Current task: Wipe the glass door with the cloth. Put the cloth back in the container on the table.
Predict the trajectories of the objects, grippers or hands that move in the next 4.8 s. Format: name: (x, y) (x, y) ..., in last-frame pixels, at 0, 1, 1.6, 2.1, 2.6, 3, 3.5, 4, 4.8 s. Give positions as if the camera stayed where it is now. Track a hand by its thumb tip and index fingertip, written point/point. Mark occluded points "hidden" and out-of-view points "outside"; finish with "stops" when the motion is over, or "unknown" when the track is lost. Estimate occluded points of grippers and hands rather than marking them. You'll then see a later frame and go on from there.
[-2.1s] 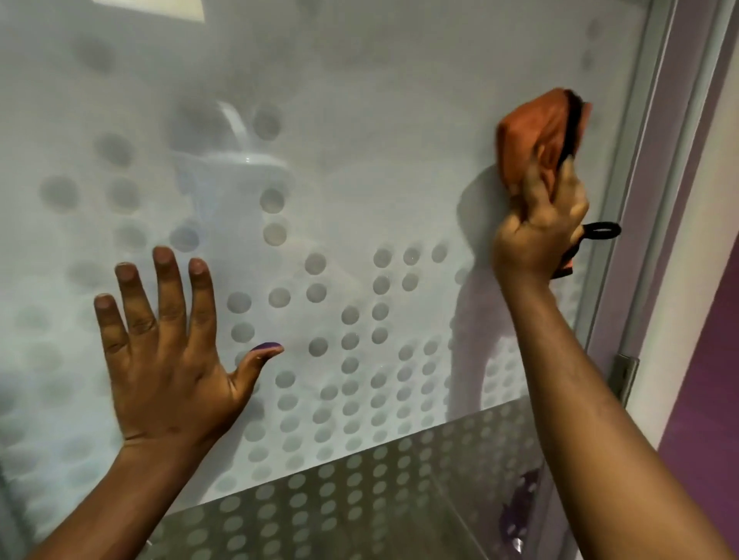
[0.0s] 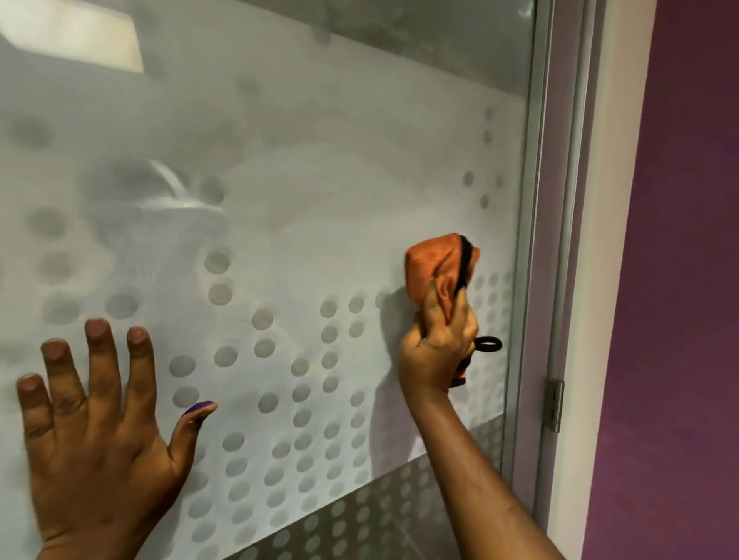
orange cloth with black trim: (442, 277) (266, 289) (289, 459) (297, 524) outside outside hidden hidden hidden
left hand: (201, 403)/(133, 332) (205, 398)/(107, 325) (179, 422)/(104, 344) (199, 530)/(193, 454) outside outside unknown
right hand: (434, 315)/(440, 274) (273, 334)/(247, 325) (297, 503)/(278, 496) outside/(277, 542) outside outside unknown

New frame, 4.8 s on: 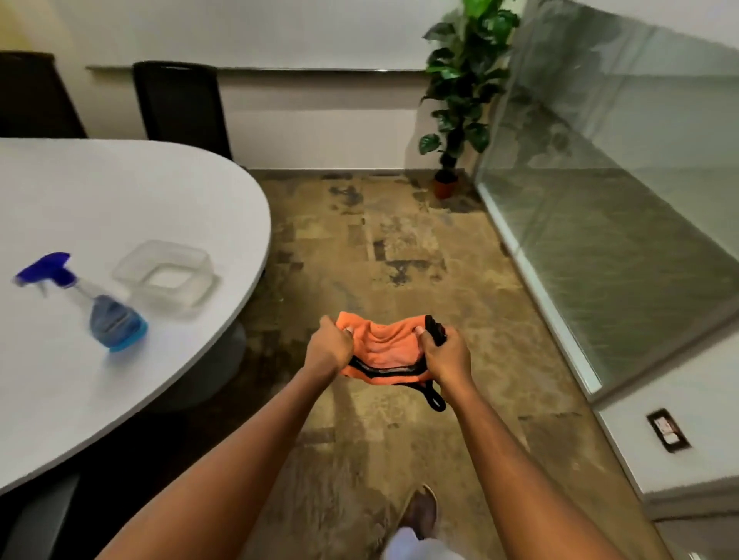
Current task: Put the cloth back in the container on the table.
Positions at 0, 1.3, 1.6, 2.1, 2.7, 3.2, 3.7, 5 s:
orange cloth with black trim: (387, 349) (169, 241) (165, 246) (168, 256) (174, 261) (178, 272) stops
blue spray bottle: (98, 307) (98, 307) (98, 307) (98, 307) (98, 307) (98, 307) (98, 307) (85, 219)
left hand: (342, 325)/(329, 328) (147, 266)/(149, 274) (146, 267)/(147, 278) (151, 275)/(146, 287) (164, 259)/(157, 274) (158, 274)/(150, 282) (149, 292)/(149, 296) (97, 281)/(92, 288)
right hand: (417, 325)/(425, 330) (183, 211)/(178, 205) (177, 218)/(172, 213) (176, 232)/(175, 231) (171, 240)/(183, 240) (182, 249)/(186, 251) (129, 268)/(123, 263) (90, 217)/(80, 204)

